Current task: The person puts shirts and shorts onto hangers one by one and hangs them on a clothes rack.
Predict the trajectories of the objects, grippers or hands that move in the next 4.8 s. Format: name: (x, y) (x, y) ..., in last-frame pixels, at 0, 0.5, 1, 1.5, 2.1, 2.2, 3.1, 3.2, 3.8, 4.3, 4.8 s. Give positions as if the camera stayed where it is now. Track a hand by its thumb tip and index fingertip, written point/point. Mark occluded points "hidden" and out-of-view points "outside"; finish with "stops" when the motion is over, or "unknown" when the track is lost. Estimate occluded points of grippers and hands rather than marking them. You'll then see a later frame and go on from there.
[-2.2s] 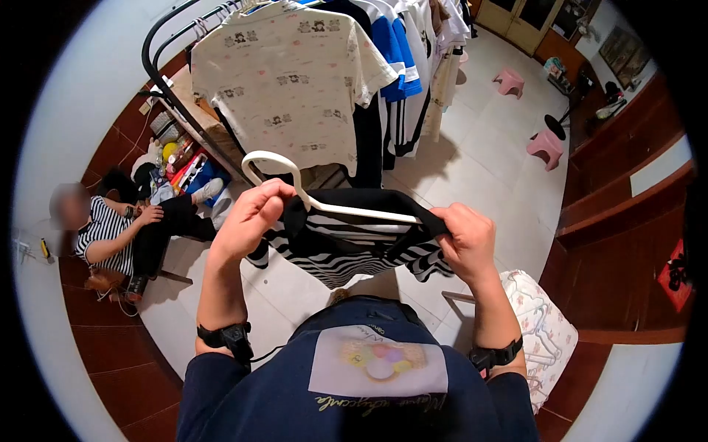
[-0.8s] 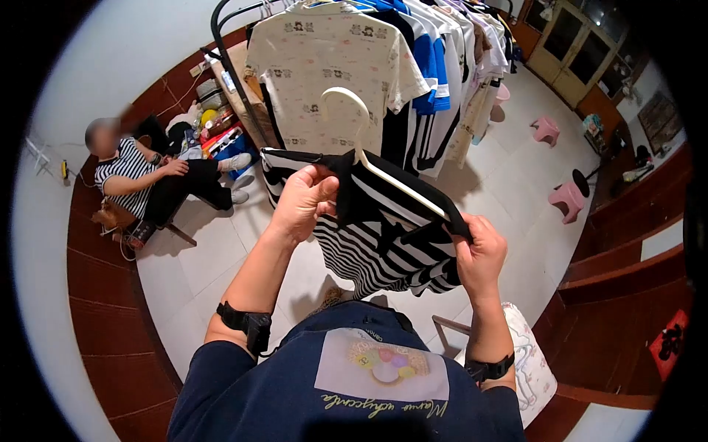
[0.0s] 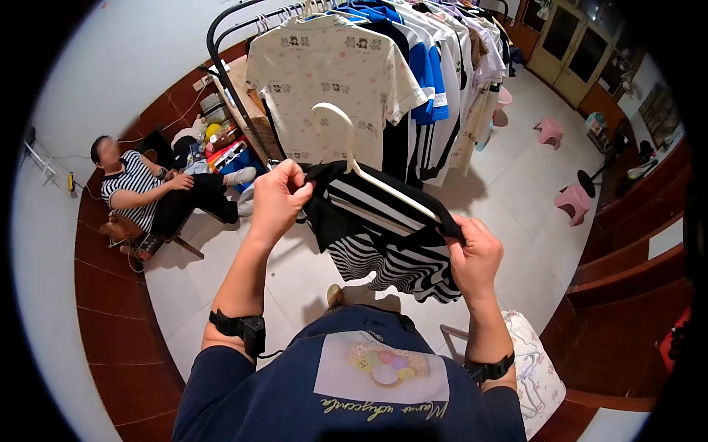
black and white striped polo shirt: (376, 241) (353, 221) (348, 222) (360, 213) (338, 171) (327, 162) (318, 96) (321, 83) (312, 46) (311, 53) (309, 64)
white plastic hanger: (354, 166) (325, 169) (324, 154) (334, 143) (322, 110) (314, 112) (307, 33) (311, 22) (301, 3) (299, 15) (312, 13)
left hand: (311, 179)/(298, 179) (284, 148)/(277, 146) (298, 169)/(292, 159) (302, 157)/(301, 150) (291, 122)/(290, 118) (284, 123)/(282, 117) (288, 144)/(287, 135) (306, 161)/(307, 151) (318, 162)/(317, 154) (311, 150)/(312, 144) (286, 171)/(289, 165)
right hand: (452, 231)/(450, 216) (431, 219)/(427, 203) (422, 206)/(418, 193) (430, 187)/(430, 176) (414, 153)/(415, 140) (405, 152)/(404, 143) (387, 86)/(387, 81) (388, 67)/(388, 63) (351, 21)/(351, 21) (346, 30)/(349, 30) (361, 40)/(368, 28)

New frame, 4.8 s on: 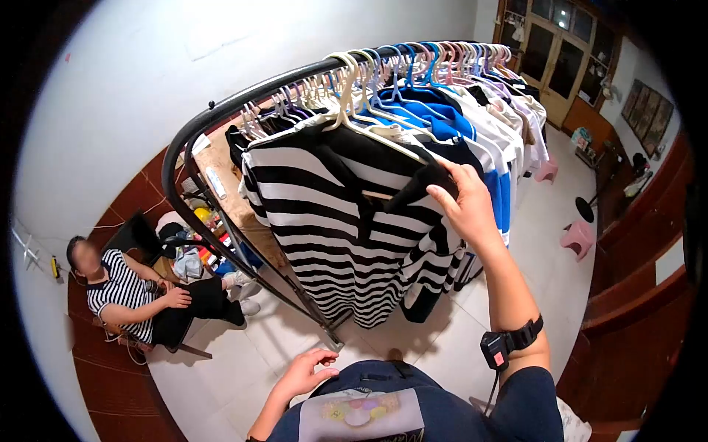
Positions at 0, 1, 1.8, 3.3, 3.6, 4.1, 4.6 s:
black and white striped polo shirt: (352, 227) (368, 223) (370, 233) (364, 225) (372, 215) (377, 242) (377, 242)
left hand: (339, 371)/(336, 355) (430, 172)/(418, 163) (409, 153)/(404, 150) (283, 129)/(279, 140) (289, 146)/(286, 139) (296, 166)/(277, 150) outside
right hand: (434, 186)/(440, 161) (445, 407)/(451, 398) (485, 396)/(486, 387) (437, 418)/(442, 410) (418, 439)/(427, 433) outside outside

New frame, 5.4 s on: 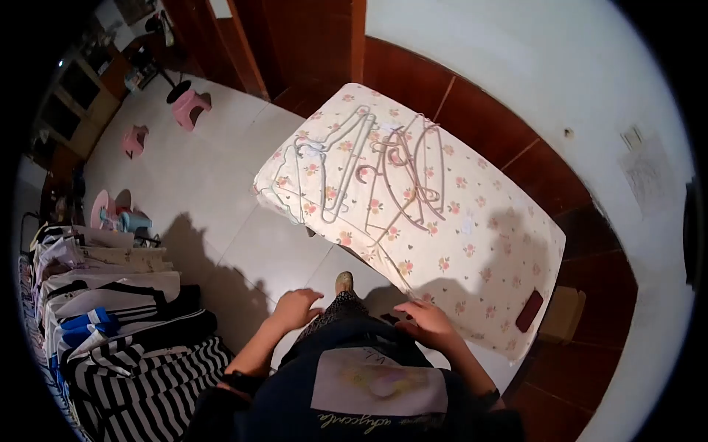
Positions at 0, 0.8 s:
left hand: (323, 308)/(320, 295) (328, 217)/(320, 215)
right hand: (399, 324)/(398, 306) (450, 290)/(453, 277)

